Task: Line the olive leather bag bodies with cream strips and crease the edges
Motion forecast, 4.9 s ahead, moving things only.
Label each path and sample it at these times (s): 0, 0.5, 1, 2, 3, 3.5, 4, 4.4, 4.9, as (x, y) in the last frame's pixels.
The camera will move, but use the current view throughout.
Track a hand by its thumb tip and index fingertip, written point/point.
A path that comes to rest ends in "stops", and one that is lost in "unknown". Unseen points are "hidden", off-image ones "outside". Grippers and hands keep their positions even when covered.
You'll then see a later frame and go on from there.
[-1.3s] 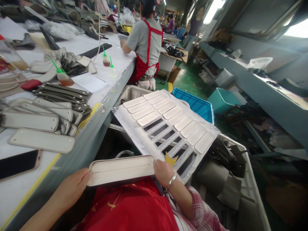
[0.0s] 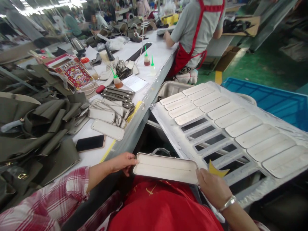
olive leather bag body with cream strip: (166, 170) (162, 169) (159, 169) (160, 169) (164, 170) (163, 169) (165, 176) (166, 172) (164, 173)
left hand: (140, 161)/(133, 165) (173, 184)/(172, 178) (187, 200)/(191, 177) (190, 201)/(192, 176) (139, 162)/(135, 164) (149, 159)/(150, 144) (170, 166)/(182, 167) (173, 172)/(183, 167) (161, 166)/(169, 163)
right hand: (198, 174)/(198, 177) (200, 171)/(201, 180) (199, 171)/(200, 181) (197, 171)/(201, 176) (191, 171)/(199, 179) (194, 169)/(195, 159) (194, 171)/(188, 169) (191, 178)/(186, 168) (181, 162)/(178, 163)

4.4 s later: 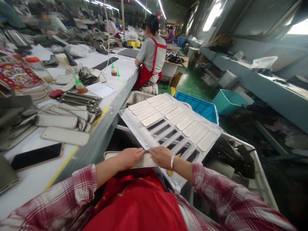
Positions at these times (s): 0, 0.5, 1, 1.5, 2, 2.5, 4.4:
left hand: (138, 158)/(145, 153) (127, 156)/(135, 153) (124, 157)/(131, 152) (111, 156)/(120, 154) (106, 156)/(113, 155) (110, 158)/(115, 155) (138, 159)/(138, 161)
right hand: (151, 158)/(148, 153) (144, 150)/(142, 152) (134, 151)/(131, 153) (121, 152)/(118, 153) (110, 153)/(109, 155) (141, 150)/(140, 151) (146, 160)/(142, 167)

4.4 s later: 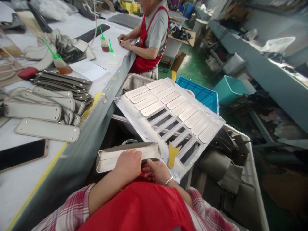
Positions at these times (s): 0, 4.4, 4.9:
olive leather bag body with cream strip: (128, 157) (130, 158) (135, 157)
left hand: (140, 159)/(139, 161) (139, 166)/(141, 147) (143, 166)/(143, 144)

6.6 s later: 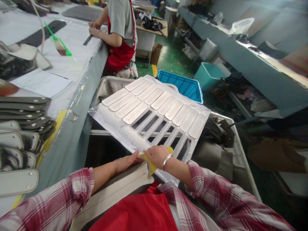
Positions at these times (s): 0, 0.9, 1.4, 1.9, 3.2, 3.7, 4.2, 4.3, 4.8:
olive leather bag body with cream strip: (113, 193) (114, 194) (117, 192) (117, 193) (115, 192) (117, 197) (116, 193) (116, 193) (118, 196)
yellow plastic creasing tool: (154, 162) (155, 164) (154, 161) (149, 163) (152, 154) (145, 154) (182, 181) (180, 185) (169, 183)
left hand: (139, 149)/(150, 167) (140, 156)/(144, 164) (139, 159)/(140, 168) (138, 161)/(140, 170) (145, 153)/(143, 158) (136, 173)/(130, 153) (153, 186)/(143, 156) (152, 184)/(144, 156) (150, 181)/(150, 159)
right hand: (144, 151)/(150, 156) (142, 155)/(149, 159) (140, 155)/(146, 158) (134, 158)/(140, 159) (140, 154)/(144, 152) (136, 154)/(135, 150) (169, 174)/(170, 176) (171, 181)/(172, 181) (164, 182)/(164, 179)

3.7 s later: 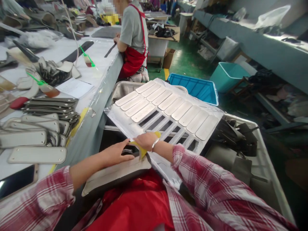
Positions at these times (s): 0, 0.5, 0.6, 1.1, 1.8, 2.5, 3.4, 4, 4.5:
olive leather bag body with cream strip: (117, 175) (117, 173) (117, 172) (118, 174) (116, 174) (114, 173) (112, 175) (113, 176) (110, 176)
yellow plastic creasing tool: (145, 146) (178, 174) (175, 177) (163, 171) (158, 169) (154, 170) (148, 176) (159, 154) (138, 147)
left hand: (133, 158)/(132, 143) (149, 174)/(143, 147) (148, 172)/(143, 147) (147, 169)/(148, 149) (143, 167)/(148, 149) (138, 165)/(146, 152) (132, 180)/(130, 154) (139, 180)/(136, 158) (126, 188)/(122, 162)
right hand: (136, 144)/(137, 142) (165, 164)/(167, 168) (166, 171)/(168, 173) (158, 169)/(160, 168) (152, 167)/(152, 166) (147, 168)/(150, 167) (141, 165)/(144, 167) (153, 150)/(153, 149) (134, 145)/(136, 148)

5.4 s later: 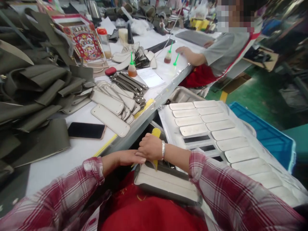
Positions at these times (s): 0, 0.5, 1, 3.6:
yellow plastic creasing tool: (155, 148) (145, 145) (144, 147) (170, 164)
left hand: (145, 160)/(151, 162) (139, 161)/(140, 168) (140, 163)/(141, 169) (146, 160)/(148, 157)
right hand: (137, 155)/(143, 153) (136, 161)/(141, 157) (132, 166)/(139, 161) (156, 158)/(157, 154)

